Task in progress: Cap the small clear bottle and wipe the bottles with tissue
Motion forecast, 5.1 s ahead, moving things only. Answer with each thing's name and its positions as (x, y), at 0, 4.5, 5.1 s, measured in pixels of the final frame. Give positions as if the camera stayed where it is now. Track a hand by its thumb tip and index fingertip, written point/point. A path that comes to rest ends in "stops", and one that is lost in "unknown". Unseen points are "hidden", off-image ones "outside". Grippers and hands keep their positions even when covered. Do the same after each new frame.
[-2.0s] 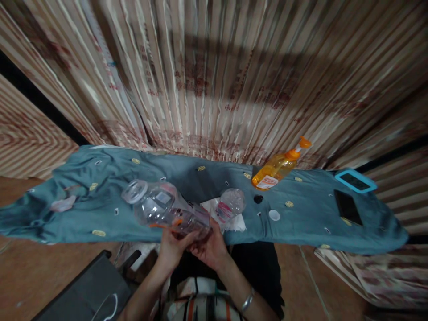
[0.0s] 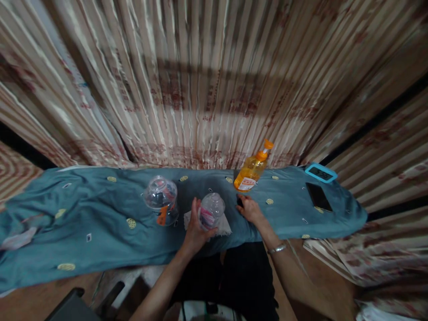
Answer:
black bottle cap: (240, 202) (215, 196) (218, 194)
white tissue: (215, 225) (215, 225) (199, 225)
right hand: (239, 206)/(237, 197) (212, 201)/(217, 198) (204, 219)/(214, 202)

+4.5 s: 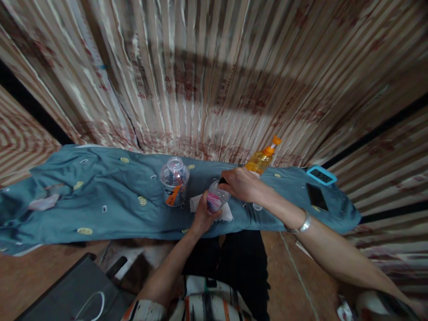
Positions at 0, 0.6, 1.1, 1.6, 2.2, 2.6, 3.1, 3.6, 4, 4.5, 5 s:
small clear bottle with pink label: (217, 195) (217, 195) (231, 203) (237, 202) (229, 207) (225, 204) (223, 204) (225, 206) (222, 202) (223, 208) (239, 225)
black bottle cap: (223, 180) (224, 182) (244, 186) (245, 188) (238, 191) (230, 193) (228, 194) (229, 195) (229, 191) (230, 200) (255, 222)
white tissue: (214, 208) (204, 207) (212, 208) (232, 197) (223, 194) (216, 196) (227, 197) (228, 202) (228, 195) (231, 207) (232, 231)
left hand: (220, 210)/(208, 190) (214, 213)/(204, 190) (210, 203)/(206, 202) (233, 208)/(234, 197) (241, 212)/(236, 188) (234, 211)/(227, 189) (231, 211)/(210, 180) (229, 215)/(221, 197) (228, 214)/(220, 195) (230, 218)/(222, 200) (251, 238)/(240, 214)
right hand: (219, 185)/(224, 183) (209, 202)/(219, 189) (222, 206)/(228, 207) (226, 214)/(227, 212) (220, 217)/(220, 210) (235, 208)/(236, 196) (236, 193)/(235, 198) (229, 210)/(234, 199) (229, 194)/(225, 191) (238, 199)/(229, 204) unknown

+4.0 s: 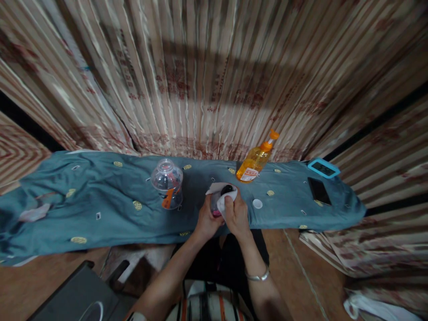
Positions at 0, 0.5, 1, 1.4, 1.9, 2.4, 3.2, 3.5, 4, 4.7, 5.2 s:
small clear bottle with pink label: (219, 202) (221, 209) (238, 227) (242, 210) (236, 201) (237, 198) (235, 203) (226, 198) (228, 201) (239, 187) (258, 180)
black bottle cap: (227, 191) (228, 201) (255, 224) (256, 206) (244, 193) (244, 190) (242, 191) (226, 185) (234, 187) (245, 172) (268, 167)
white tissue: (224, 196) (229, 211) (233, 234) (235, 252) (255, 184) (255, 190) (243, 209) (238, 216) (239, 210) (240, 222) (253, 202)
left hand: (226, 216)/(217, 195) (228, 220)/(219, 201) (250, 240)/(238, 215) (249, 219)/(238, 198) (247, 211)/(236, 196) (245, 209)/(236, 195) (241, 211)/(232, 193) (235, 204)/(222, 189) (234, 209)/(221, 191) (245, 192)/(235, 181) (265, 184)/(258, 170)
right hand: (225, 195)/(221, 192) (235, 200)/(226, 205) unknown

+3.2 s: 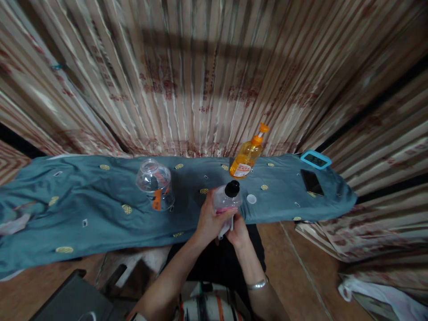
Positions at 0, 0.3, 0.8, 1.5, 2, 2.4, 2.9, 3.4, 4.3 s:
small clear bottle with pink label: (225, 202) (217, 196) (219, 199) (229, 184) (250, 176) (251, 175) (246, 178) stops
black bottle cap: (232, 189) (217, 183) (224, 185) (235, 168) (259, 162) stops
white tissue: (230, 208) (228, 214) (227, 208) (231, 219) (244, 195) (243, 192) (236, 195) (221, 196) (212, 210)
left hand: (233, 209)/(223, 191) (227, 202)/(214, 188) (225, 208)/(213, 190) (236, 189)/(227, 178) (257, 180)/(250, 166) (255, 182)/(249, 165) (209, 212)/(200, 195) (167, 215)/(138, 199) (172, 199)/(153, 191)

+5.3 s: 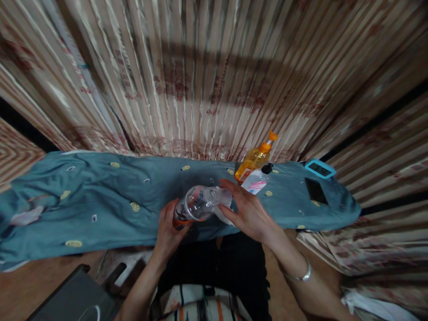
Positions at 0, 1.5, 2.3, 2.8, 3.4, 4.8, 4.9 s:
large clear bottle with orange and silver label: (196, 206) (192, 214) (191, 208) (206, 246) (200, 205) (195, 198) (193, 200)
white bottle cap: (225, 197) (215, 202) (210, 182) (214, 185) (210, 177) (199, 183) (198, 184)
white tissue: (225, 213) (225, 213) (214, 192) (198, 194) (218, 211) (205, 183) (206, 203)
left hand: (189, 220)/(179, 201) (179, 229)/(174, 208) (191, 233)/(179, 208) (204, 274)/(216, 242) (209, 240)/(195, 209) (201, 217)/(188, 192) (200, 219)/(186, 193)
right hand: (222, 204)/(216, 182) (214, 204)/(213, 198) (213, 193)/(209, 188) (224, 190)/(211, 197) (196, 224)/(205, 210) (215, 178)/(198, 181) (207, 186)/(195, 192)

